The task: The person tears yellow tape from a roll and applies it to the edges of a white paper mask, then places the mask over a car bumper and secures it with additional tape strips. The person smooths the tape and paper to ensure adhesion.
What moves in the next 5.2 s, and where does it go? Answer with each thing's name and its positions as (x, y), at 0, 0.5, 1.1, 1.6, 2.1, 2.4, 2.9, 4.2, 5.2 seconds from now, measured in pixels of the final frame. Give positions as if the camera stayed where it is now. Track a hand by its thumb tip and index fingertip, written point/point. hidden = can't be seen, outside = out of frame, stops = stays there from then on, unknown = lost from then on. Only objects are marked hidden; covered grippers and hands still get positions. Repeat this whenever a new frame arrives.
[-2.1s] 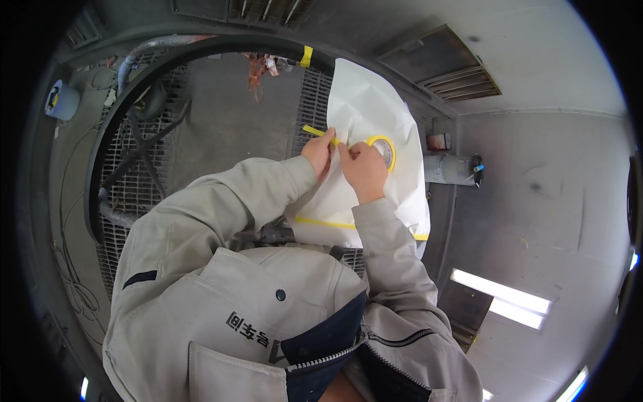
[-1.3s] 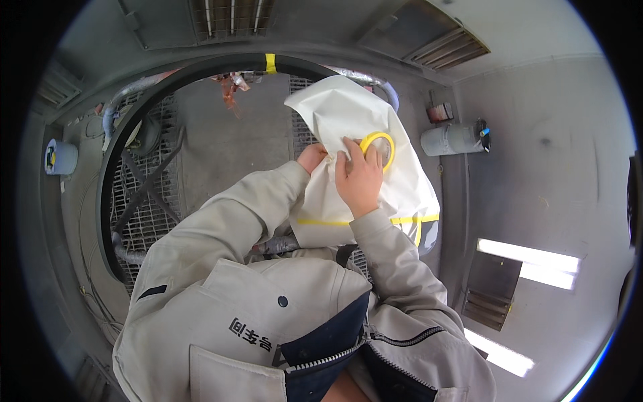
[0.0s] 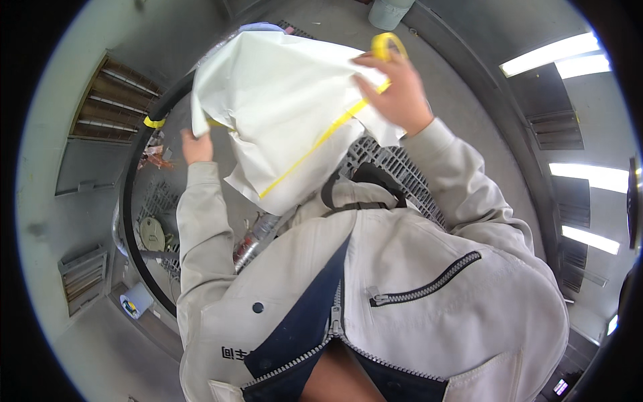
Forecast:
yellow masking tape roll: (389, 49) (392, 67) (374, 70) (423, 90) (446, 150) (443, 180) (437, 217) (449, 98) (423, 118)
white masking paper sheet: (286, 106) (301, 96) stops
left hand: (207, 124)/(194, 128) (373, 124)/(367, 90) (295, 180)/(265, 170) (340, 158)/(314, 129) (331, 166)/(321, 132) (367, 112)/(367, 82) (371, 74)/(366, 75) (444, 114)/(439, 111) (393, 128)/(375, 105)
right hand: (357, 82)/(355, 61) (379, 74)/(380, 79) (364, 75)/(360, 76) (424, 75)/(416, 71) (449, 136)/(446, 136) (446, 234)/(448, 234) (436, 206)/(435, 208) (455, 109)/(446, 95) (419, 117)/(418, 118)

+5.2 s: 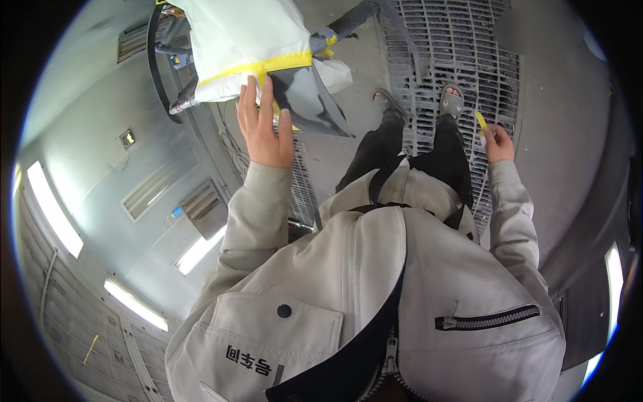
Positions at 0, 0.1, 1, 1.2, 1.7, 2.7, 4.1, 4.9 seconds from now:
yellow masking tape roll: (485, 133) (491, 143) (541, 144) (532, 134) (407, 198) (586, 270) hidden (613, 234)
left hand: (285, 111)/(273, 77) (280, 112)/(271, 83) (344, 138)/(337, 120) (353, 147)/(355, 134) (388, 193)/(393, 180) (580, 247)/(571, 229) (529, 215)/(530, 219) (590, 237)/(571, 235)
right hand: (482, 127)/(482, 126) (489, 138)/(490, 138) (535, 132)/(537, 128) (525, 122)/(526, 116) (403, 198)/(406, 187) (592, 287)/(600, 272) unknown

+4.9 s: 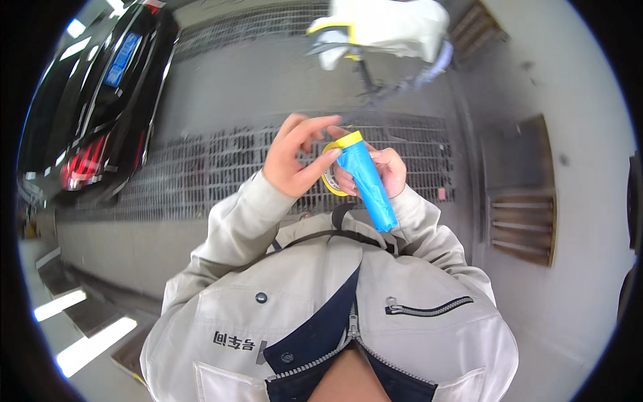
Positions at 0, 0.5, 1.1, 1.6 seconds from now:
yellow masking tape roll: (339, 174) (263, 112) (202, 36) outside
blue masking film roll with yellow edge: (367, 181) (255, 82) outside outside
left hand: (326, 158)/(328, 133) (248, 92)/(253, 85) (203, 29)/(202, 28) (186, 7)/(180, 5)
right hand: (379, 152)/(335, 139) (268, 95)/(262, 117) (220, 15)/(211, 39) (187, 20)/(192, 10)

